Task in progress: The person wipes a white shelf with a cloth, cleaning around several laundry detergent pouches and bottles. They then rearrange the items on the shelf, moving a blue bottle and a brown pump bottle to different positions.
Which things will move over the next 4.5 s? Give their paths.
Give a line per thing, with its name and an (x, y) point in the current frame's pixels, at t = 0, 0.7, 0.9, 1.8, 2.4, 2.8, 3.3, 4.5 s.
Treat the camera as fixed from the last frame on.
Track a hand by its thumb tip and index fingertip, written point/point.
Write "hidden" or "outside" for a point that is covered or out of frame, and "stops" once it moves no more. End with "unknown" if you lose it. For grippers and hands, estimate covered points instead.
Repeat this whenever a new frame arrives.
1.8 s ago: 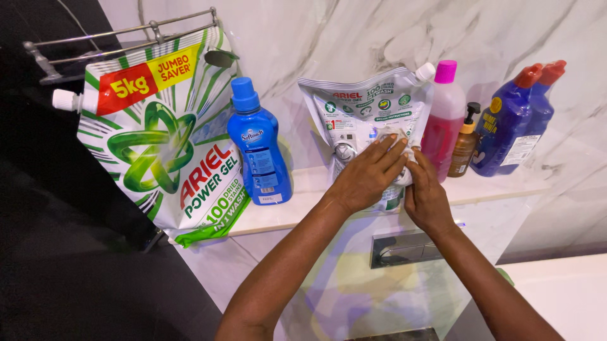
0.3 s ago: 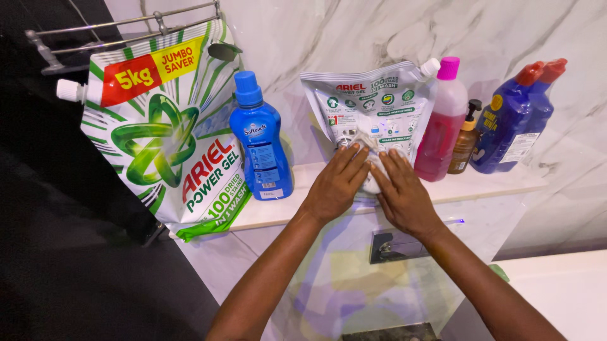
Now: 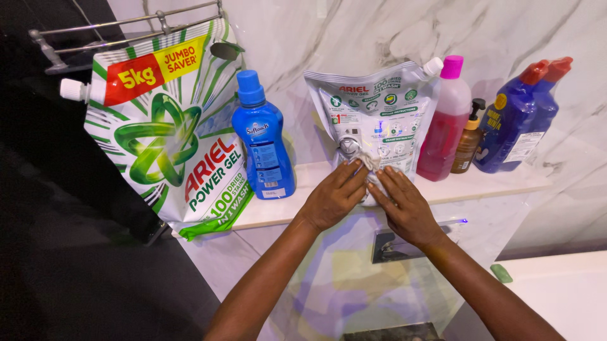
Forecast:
white cleaning cloth: (371, 177) (343, 146) (344, 154) (370, 191) (382, 156) (389, 174) (415, 108) (412, 167)
left hand: (359, 194)/(362, 184) (333, 165)/(335, 126) (339, 178)/(338, 139) (359, 200)/(366, 180) (368, 169)/(385, 147) (383, 183)/(389, 172) (399, 125)/(411, 104) (398, 172)/(408, 158)
right hand: (392, 203)/(371, 183) (368, 157)/(339, 129) (373, 169)/(343, 142) (393, 204)/(378, 188) (401, 176)/(391, 151) (407, 192)/(393, 173) (432, 120)/(420, 104) (420, 177)/(417, 161)

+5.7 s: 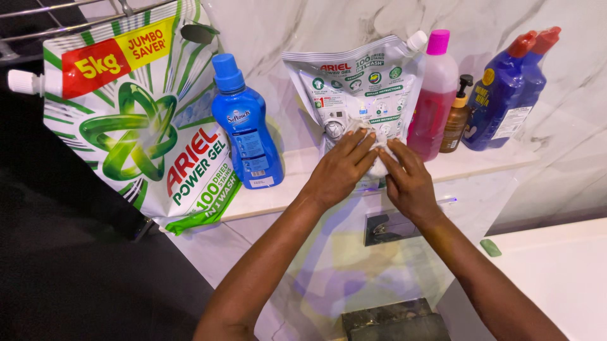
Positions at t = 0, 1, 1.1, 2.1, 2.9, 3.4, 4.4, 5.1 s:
white cleaning cloth: (376, 154) (342, 152) (342, 151) (372, 176) (397, 143) (393, 152) (386, 176) (365, 190)
left hand: (362, 165)/(375, 148) (325, 170)/(334, 148) (326, 174)/(334, 152) (357, 194)/(356, 188) (380, 164)/(389, 148) (378, 171)/(387, 155) (371, 189)/(378, 177) (348, 203)/(350, 195)
right hand: (391, 175)/(380, 151) (368, 162)/(352, 149) (366, 166)/(351, 154) (391, 181)/(379, 173) (412, 156)/(405, 146) (407, 167)/(401, 155) (397, 191)/(393, 176) (374, 208)/(365, 193)

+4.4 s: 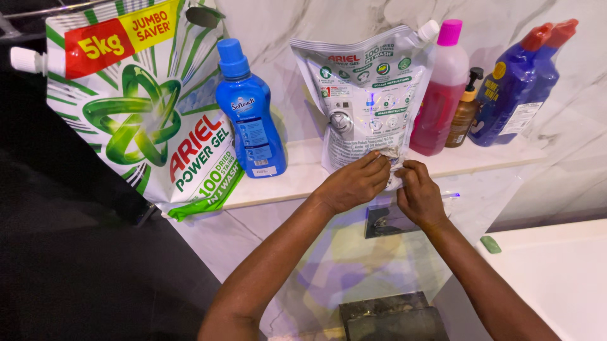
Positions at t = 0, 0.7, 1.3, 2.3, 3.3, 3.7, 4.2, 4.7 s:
small 2kg Ariel detergent pouch: (365, 100) (365, 100) (365, 100) (367, 106) (368, 108) (368, 108) (374, 113) (371, 115)
white cleaning cloth: (393, 171) (370, 185) (336, 185) (426, 144) (418, 160) (416, 163) (408, 177) (397, 182)
left hand: (376, 184)/(385, 172) (353, 197)/(355, 189) (327, 188)/(328, 187) (365, 162)/(342, 120) (387, 161)/(334, 122) (389, 157)/(331, 121) (373, 146)/(328, 116) (364, 140)/(327, 109)
right hand: (403, 187)/(400, 172) (379, 203)/(370, 187) (352, 201)/(342, 186) (419, 139)/(433, 134) (415, 146)/(410, 142) (410, 151)/(405, 147) (402, 165)/(399, 161) (390, 173)/(391, 165)

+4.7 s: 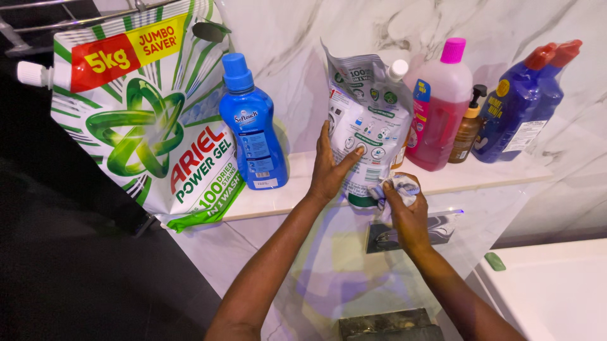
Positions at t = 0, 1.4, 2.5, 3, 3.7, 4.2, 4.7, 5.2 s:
small 2kg Ariel detergent pouch: (368, 128) (351, 125) (348, 123) (341, 121) (342, 117) (337, 126) (335, 115) (342, 119)
white cleaning cloth: (395, 194) (379, 190) (376, 183) (365, 186) (379, 158) (329, 87) (315, 115) (318, 165)
left hand: (361, 151)/(326, 120) (334, 144)/(314, 123) (349, 170)/(322, 127) (335, 170)/(323, 129) (340, 167)/(309, 121) (318, 101)/(320, 86) (293, 103)/(313, 91) (316, 124)/(320, 106)
right hand: (387, 185)/(389, 177) (373, 180)/(373, 177) (367, 172)/(368, 159) (360, 177)/(363, 167) (390, 143)/(378, 137) (331, 87)/(337, 60) (320, 143)/(307, 110) (328, 185)/(310, 163)

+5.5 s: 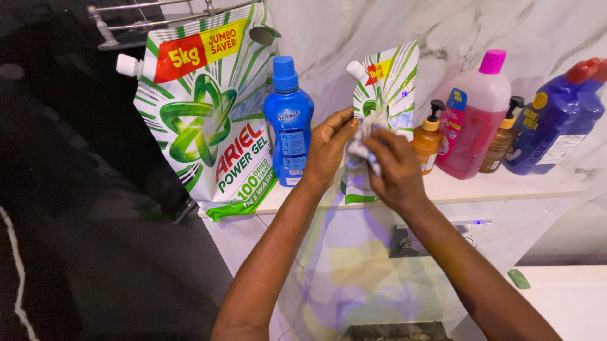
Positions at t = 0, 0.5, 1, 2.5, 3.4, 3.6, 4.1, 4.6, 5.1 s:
white cleaning cloth: (365, 144) (373, 131) (364, 156) (354, 181) (351, 184) (352, 186) (350, 198) stops
left hand: (354, 123)/(360, 107) (357, 126)/(360, 105) (359, 133)/(358, 108) (353, 146)/(353, 150) (343, 163)/(346, 176) (345, 165)/(345, 177) (349, 174)/(347, 172) (347, 184)/(346, 187) (345, 190)/(343, 182)
right hand: (371, 163)/(366, 139) (371, 162)/(361, 136) (366, 180)/(356, 158) (364, 207)/(350, 180) (362, 201)/(350, 173) (362, 205)/(349, 180) (362, 216)/(347, 198) (365, 209)/(357, 183) (364, 214)/(349, 194)

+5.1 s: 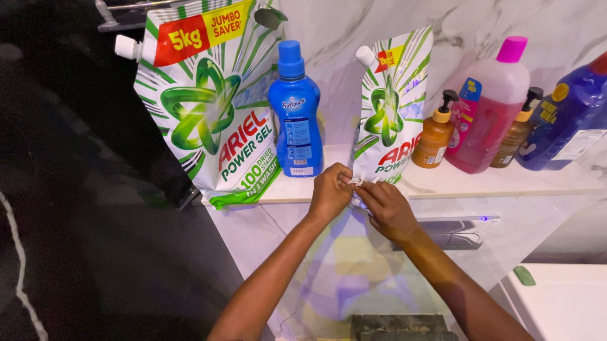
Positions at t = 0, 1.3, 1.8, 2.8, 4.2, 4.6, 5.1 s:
small 2kg Ariel detergent pouch: (389, 111) (392, 112) (396, 112) (380, 111) (377, 109) stops
white cleaning cloth: (358, 191) (384, 192) (411, 130) (369, 132) (350, 71) (370, 61) (407, 52)
left hand: (353, 183)/(351, 175) (367, 176)/(360, 141) (404, 110)/(363, 83) (363, 113)/(368, 105) (358, 113)/(364, 99) stops
right hand: (372, 208)/(357, 188) (396, 202)/(384, 180) (404, 128)/(411, 109) (384, 165)/(367, 129) (371, 102)/(351, 61) (391, 96)/(375, 53) (414, 78)/(409, 42)

